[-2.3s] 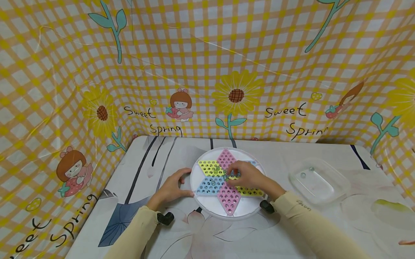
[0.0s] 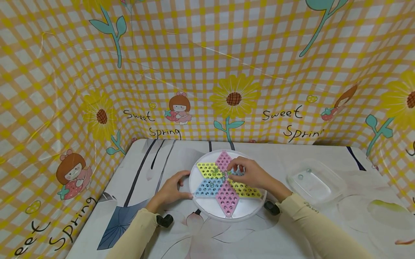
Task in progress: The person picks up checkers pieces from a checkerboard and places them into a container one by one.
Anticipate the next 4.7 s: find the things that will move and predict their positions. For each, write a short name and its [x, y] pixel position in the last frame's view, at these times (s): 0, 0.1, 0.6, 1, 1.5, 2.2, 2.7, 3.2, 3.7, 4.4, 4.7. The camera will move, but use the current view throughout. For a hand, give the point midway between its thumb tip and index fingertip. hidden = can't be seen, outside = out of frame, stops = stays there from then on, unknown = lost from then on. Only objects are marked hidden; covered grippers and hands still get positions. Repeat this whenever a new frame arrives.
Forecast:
green glass marble: [229, 173] [230, 173] [234, 171] [242, 169] [258, 167] [289, 166] [305, 169] [306, 170] [304, 171] [299, 178] [299, 178]
right hand: [240, 174] [240, 174] [245, 172] [252, 170] [268, 168] [297, 168] [313, 171] [315, 171] [312, 172] stops

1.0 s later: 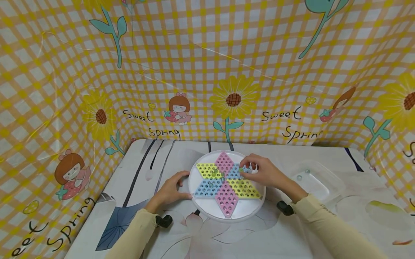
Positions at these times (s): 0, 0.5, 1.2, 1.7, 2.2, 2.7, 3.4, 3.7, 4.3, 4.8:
green glass marble: [241, 170] [258, 167] [288, 167] [304, 170] [305, 171] [303, 172] [298, 178] stops
right hand: [251, 171] [267, 168] [296, 169] [312, 171] [313, 172] [311, 173] [310, 171] [310, 170] [307, 167] [296, 160]

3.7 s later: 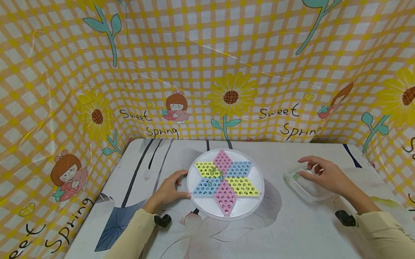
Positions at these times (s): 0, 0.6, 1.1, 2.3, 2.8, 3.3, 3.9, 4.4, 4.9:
right hand: [308, 167] [305, 165] [294, 158] [268, 152] [255, 154] [244, 159] [236, 164] [232, 172] [232, 177]

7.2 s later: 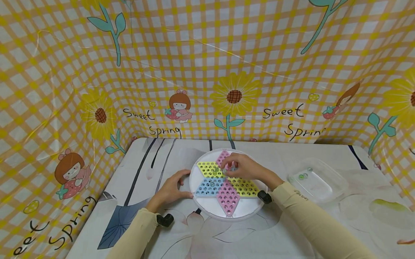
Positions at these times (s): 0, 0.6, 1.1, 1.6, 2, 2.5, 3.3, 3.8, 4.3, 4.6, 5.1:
clear glass marble: [224, 170] [226, 169] [235, 163] [256, 158] [274, 157] [298, 160] [312, 168] [308, 171] [307, 171] [307, 171] hidden
right hand: [234, 171] [237, 169] [245, 163] [266, 158] [284, 158] [307, 161] [322, 169] [318, 170] [316, 171] stops

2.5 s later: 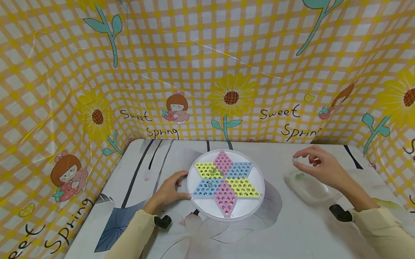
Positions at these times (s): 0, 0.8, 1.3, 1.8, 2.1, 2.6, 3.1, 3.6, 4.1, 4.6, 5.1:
clear glass marble: [294, 160] [308, 168] [305, 171] [303, 171] [303, 171] hidden hidden hidden hidden hidden hidden
right hand: [303, 161] [318, 169] [314, 170] [312, 171] [312, 172] [310, 170] [310, 170] [306, 165] [300, 157] [290, 153] [277, 150]

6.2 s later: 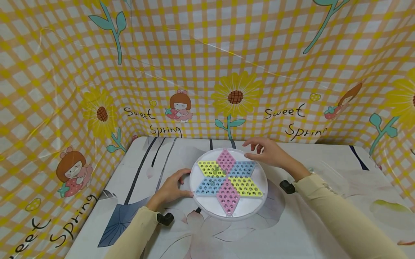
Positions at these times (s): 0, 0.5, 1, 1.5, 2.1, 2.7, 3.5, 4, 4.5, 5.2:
clear glass marble: [221, 173] [221, 173] [221, 173] [221, 173] [223, 172] [223, 172] [223, 170] [222, 166] [229, 163] [257, 162]
right hand: [255, 151] [245, 155] [236, 164] [234, 170] [235, 172] [236, 172] [235, 168] [234, 166] [240, 164] [267, 164]

